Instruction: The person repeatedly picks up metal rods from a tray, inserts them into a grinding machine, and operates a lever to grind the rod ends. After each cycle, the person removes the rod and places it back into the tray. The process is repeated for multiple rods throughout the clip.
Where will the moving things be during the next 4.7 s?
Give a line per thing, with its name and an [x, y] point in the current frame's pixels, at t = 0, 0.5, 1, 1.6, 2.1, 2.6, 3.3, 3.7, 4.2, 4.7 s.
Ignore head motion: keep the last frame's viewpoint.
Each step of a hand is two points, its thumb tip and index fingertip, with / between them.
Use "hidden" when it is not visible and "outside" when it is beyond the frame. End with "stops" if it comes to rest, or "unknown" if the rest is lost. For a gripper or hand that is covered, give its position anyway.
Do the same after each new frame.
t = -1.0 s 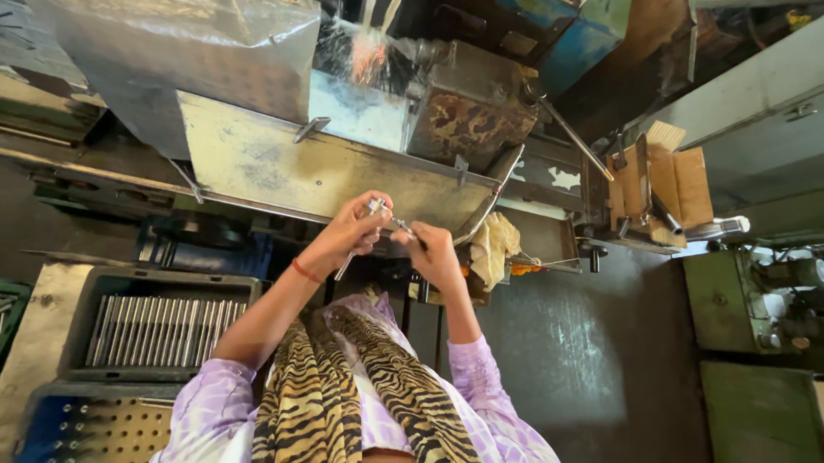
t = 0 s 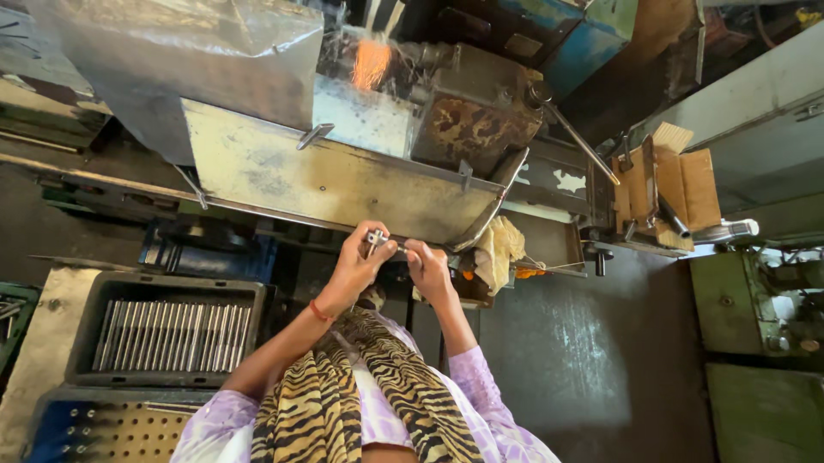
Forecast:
steel rod with clamp: [368, 250] [355, 258] [364, 255] [389, 161] [371, 57] [368, 57] [365, 54] [368, 51] [374, 15] [360, 19]
steel rod with clamp: hidden hidden hidden hidden [370, 9] [377, 14] [363, 13] [365, 29] [385, 13] [356, 27]
left hand: [395, 243]/[388, 235] [385, 227]/[383, 221] [396, 226]/[392, 218] [424, 98]/[411, 106] outside [365, 7]/[362, 6] [358, 0]/outside outside outside [368, 2]/outside
right hand: [408, 251]/[409, 243] [399, 238]/[401, 235] [414, 252]/[412, 252] [481, 160]/[496, 171] [618, 138]/[618, 157] [625, 141]/[620, 163] [624, 143]/[617, 163] [626, 141]/[619, 162] stops

